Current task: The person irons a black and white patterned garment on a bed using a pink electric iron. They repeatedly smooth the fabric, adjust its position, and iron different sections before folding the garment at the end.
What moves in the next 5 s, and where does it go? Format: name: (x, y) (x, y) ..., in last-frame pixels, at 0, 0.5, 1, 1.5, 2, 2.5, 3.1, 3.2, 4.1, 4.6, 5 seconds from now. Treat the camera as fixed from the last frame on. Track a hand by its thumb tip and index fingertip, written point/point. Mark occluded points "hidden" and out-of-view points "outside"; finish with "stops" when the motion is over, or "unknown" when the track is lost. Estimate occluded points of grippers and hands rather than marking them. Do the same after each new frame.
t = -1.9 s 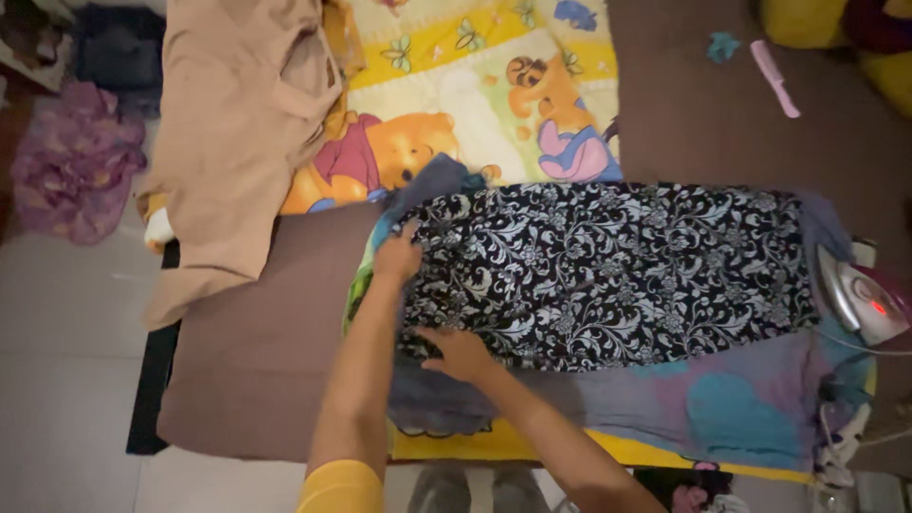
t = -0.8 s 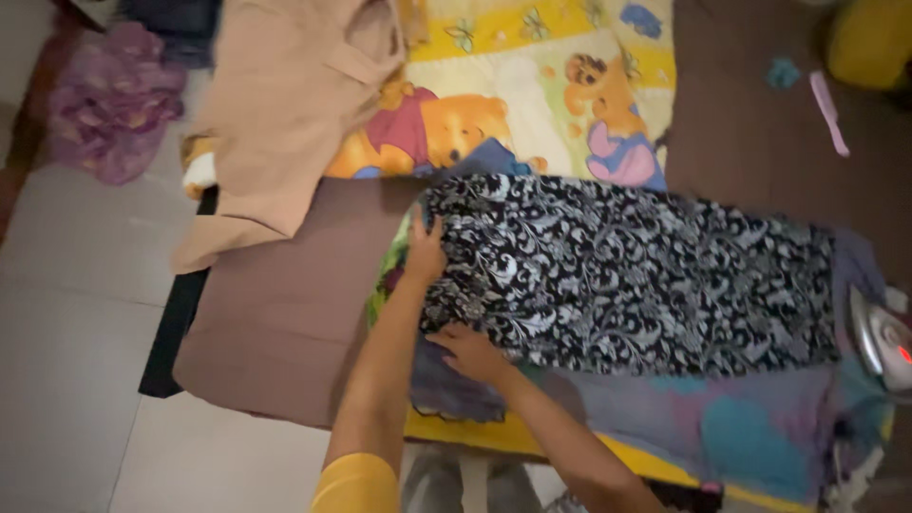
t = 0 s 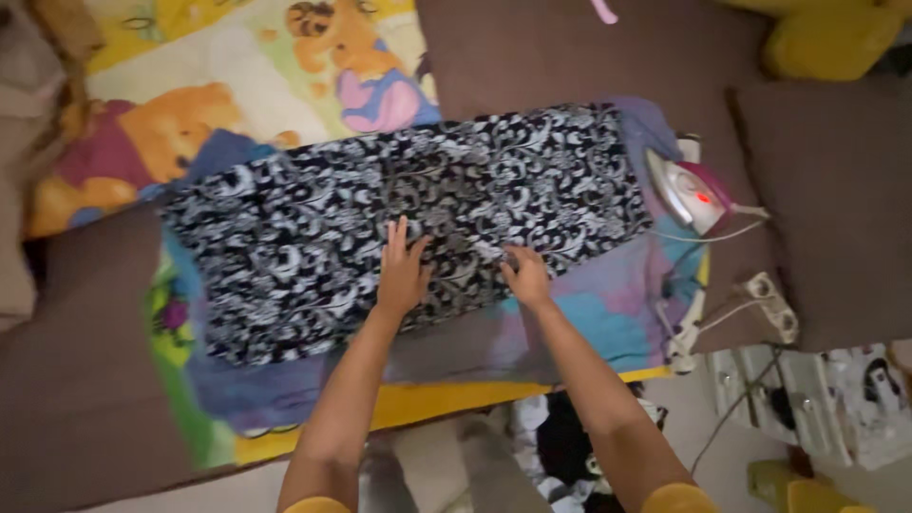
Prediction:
pink and white electric iron: (688, 192) (688, 192) (688, 192) (689, 193) (688, 195) (566, 216) (599, 158) (582, 191) (526, 228) (501, 214) (456, 171)
left hand: (427, 268)/(424, 238) (490, 310)/(489, 286) (501, 309)/(505, 292) (530, 280)/(528, 266) (533, 281)/(532, 254) (488, 240)/(474, 221) (509, 245)/(471, 215) (515, 248)/(476, 216) (466, 245)/(439, 223) (440, 267)/(411, 243) (432, 276)/(405, 251)
right hand: (504, 266)/(505, 248) (598, 262)/(590, 235) (624, 253)/(620, 229) (675, 204)/(687, 177) (705, 176)/(710, 158) (577, 194)/(569, 186) (603, 134)/(600, 124) (590, 170)/(584, 158) (532, 222)/(517, 208) (498, 205)/(488, 192) (451, 161)/(448, 148)

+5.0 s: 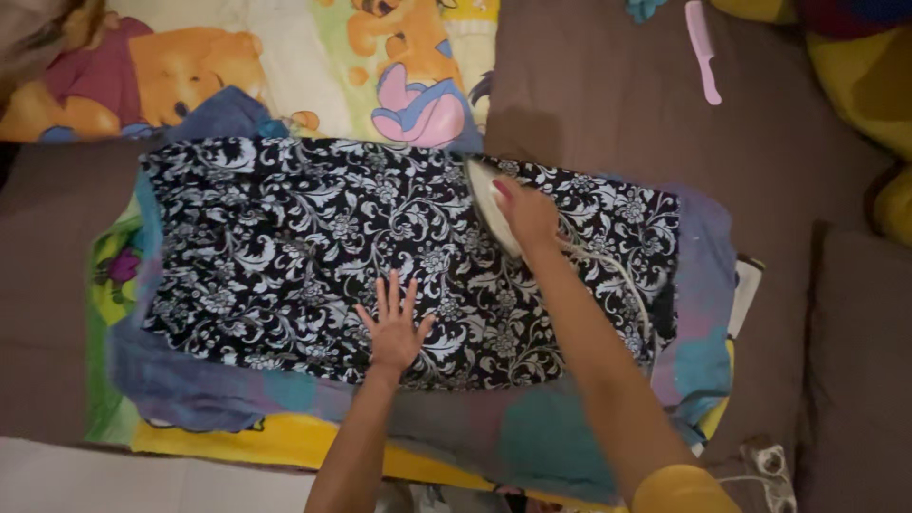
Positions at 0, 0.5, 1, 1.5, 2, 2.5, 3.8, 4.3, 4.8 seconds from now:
pink and white electric iron: (500, 207) (479, 348) (440, 351) (489, 334) (427, 335) (330, 355) (385, 318) (313, 300) (480, 268)
left hand: (433, 315)/(413, 278) (396, 348)/(378, 312) (353, 396)/(350, 381) (282, 355)/(269, 343) (231, 317)/(192, 309) (175, 323)/(149, 318) (189, 270)/(175, 272) (215, 279)/(186, 262) (342, 298)/(315, 262)
right hand: (496, 200)/(498, 185) (480, 356)/(466, 334) (442, 342)/(439, 323) (481, 318)/(486, 301) (420, 328)/(417, 309) (319, 355)/(319, 330) (371, 322)/(366, 298) (309, 300)/(302, 282) (474, 265)/(472, 248)

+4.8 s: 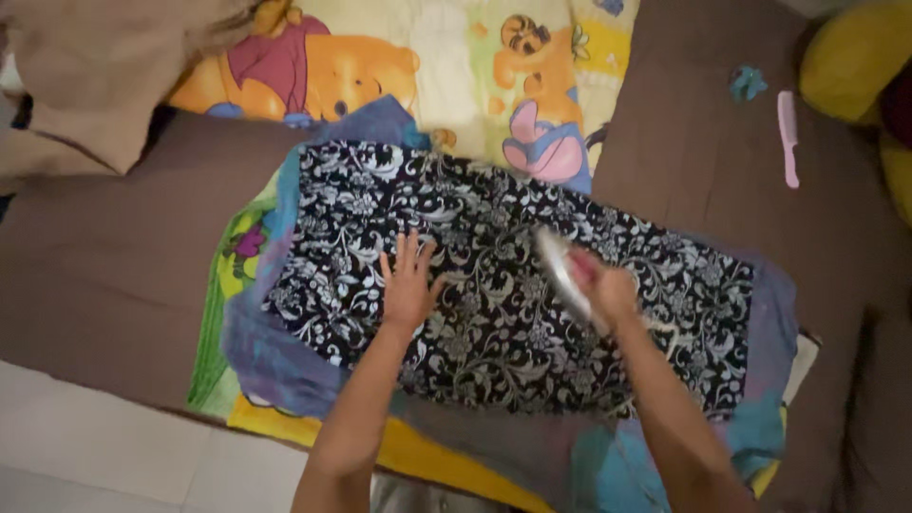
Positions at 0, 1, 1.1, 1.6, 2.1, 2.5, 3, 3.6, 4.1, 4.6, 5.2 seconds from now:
pink and white electric iron: (573, 276) (491, 267) (487, 259) (470, 253) (594, 263) (546, 380) (625, 365) (741, 376) (700, 303) (658, 313) (654, 301)
left hand: (443, 279)/(427, 241) (399, 189)/(399, 188) (398, 182)/(397, 181) (430, 218)/(421, 193) (459, 306)/(450, 267) (461, 329)/(454, 291) (496, 342)/(492, 304) (574, 341)/(570, 304) (592, 329)/(584, 294) (592, 297)/(588, 276) (599, 215)/(601, 200)
right hand: (571, 272)/(569, 256) (486, 277)/(473, 263) (483, 269)/(471, 255) (465, 252)/(465, 235) (588, 253)/(596, 239) (547, 384)/(548, 360) (639, 348)/(642, 338) (748, 351)/(754, 344) (714, 299)/(711, 292) (651, 317)/(650, 301) (642, 304)/(639, 290)

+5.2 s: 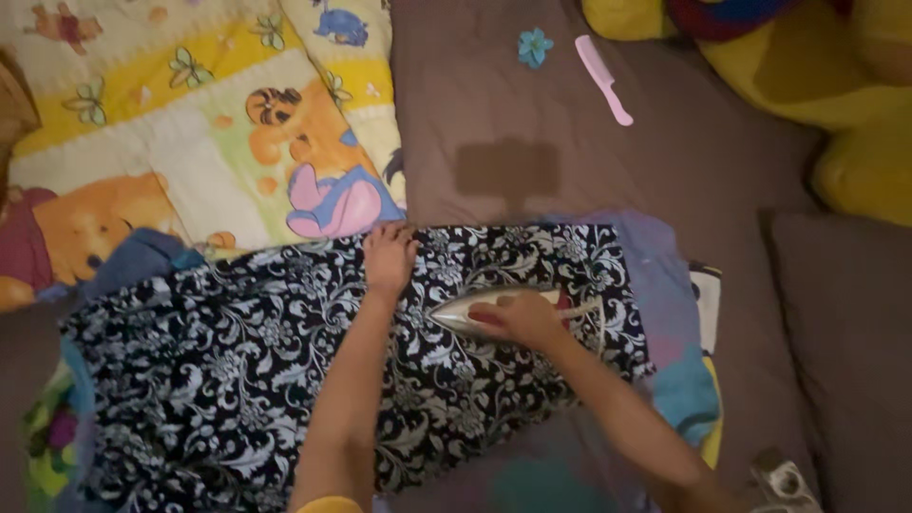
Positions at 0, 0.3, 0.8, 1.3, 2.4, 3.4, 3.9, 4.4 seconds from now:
pink and white electric iron: (493, 315) (489, 303) (469, 301) (435, 288) (420, 266) (343, 283) (378, 284) (430, 283)
left hand: (418, 248)/(413, 233) (425, 237)/(420, 230) (350, 248)/(345, 242) (322, 258)/(310, 244) (161, 337)/(113, 336) (131, 341)/(102, 346) (143, 343)/(56, 351) (358, 326)/(329, 293)
right hand: (481, 324)/(475, 311) (477, 308)/(470, 295) (446, 309)/(440, 294) (408, 300)/(403, 285) (374, 277)/(369, 259) (297, 311)/(291, 290) (338, 293)/(334, 279) (406, 280)/(410, 266)

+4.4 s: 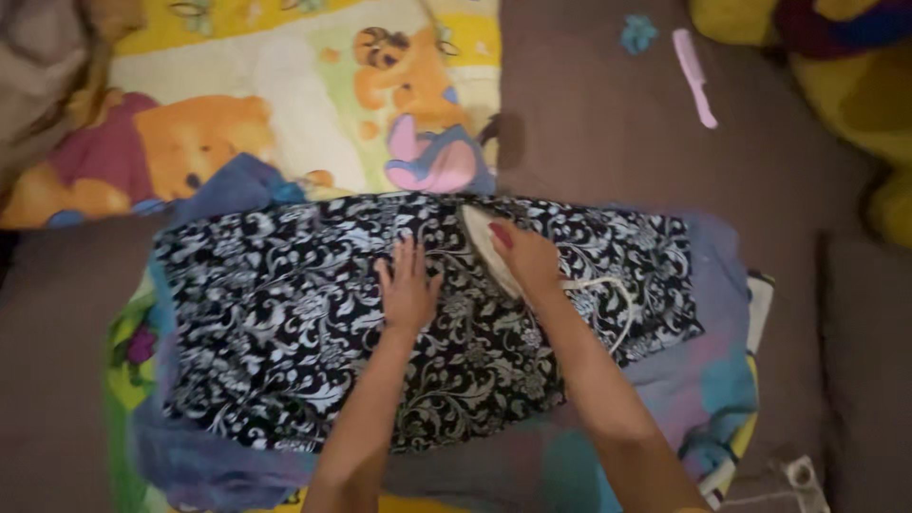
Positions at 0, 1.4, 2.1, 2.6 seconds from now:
black and white floral garment: (422, 319) (422, 319) (476, 324) (488, 335)
pink and white electric iron: (499, 248) (720, 338) stops
left hand: (441, 277)/(418, 240) (564, 337)/(560, 296) (478, 402)/(474, 373) (407, 381)/(418, 362)
right hand: (497, 240)/(501, 226) (684, 317)/(707, 291) (573, 388)/(575, 383) (579, 404)/(585, 393)

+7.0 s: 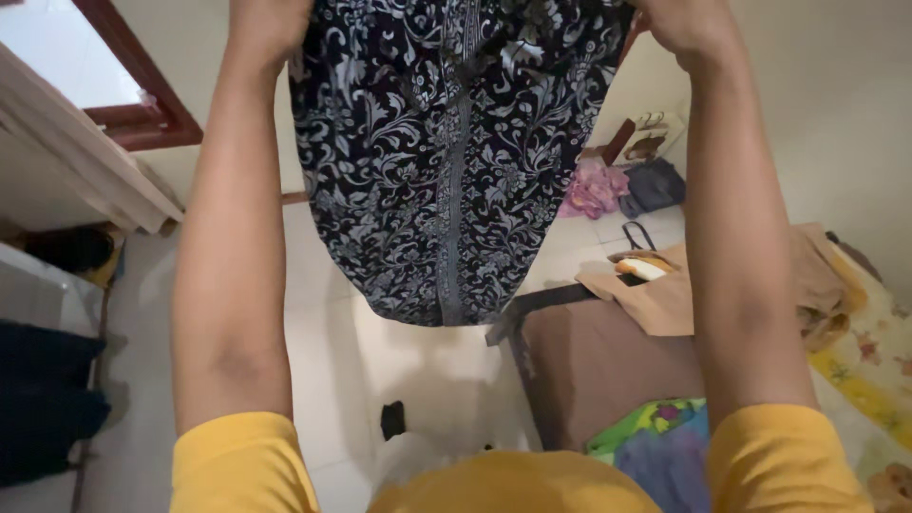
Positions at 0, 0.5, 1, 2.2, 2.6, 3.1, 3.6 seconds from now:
black and white floral garment: (456, 150) (490, 169) (502, 185) (606, 210) (645, 189) (681, 179) (664, 242)
right hand: outside/(629, 6) (640, 79)/(634, 80) (647, 131)/(647, 134) (729, 241)/(736, 251) (735, 237)/(738, 243) (730, 243)/(728, 259) (705, 323)/(706, 335)

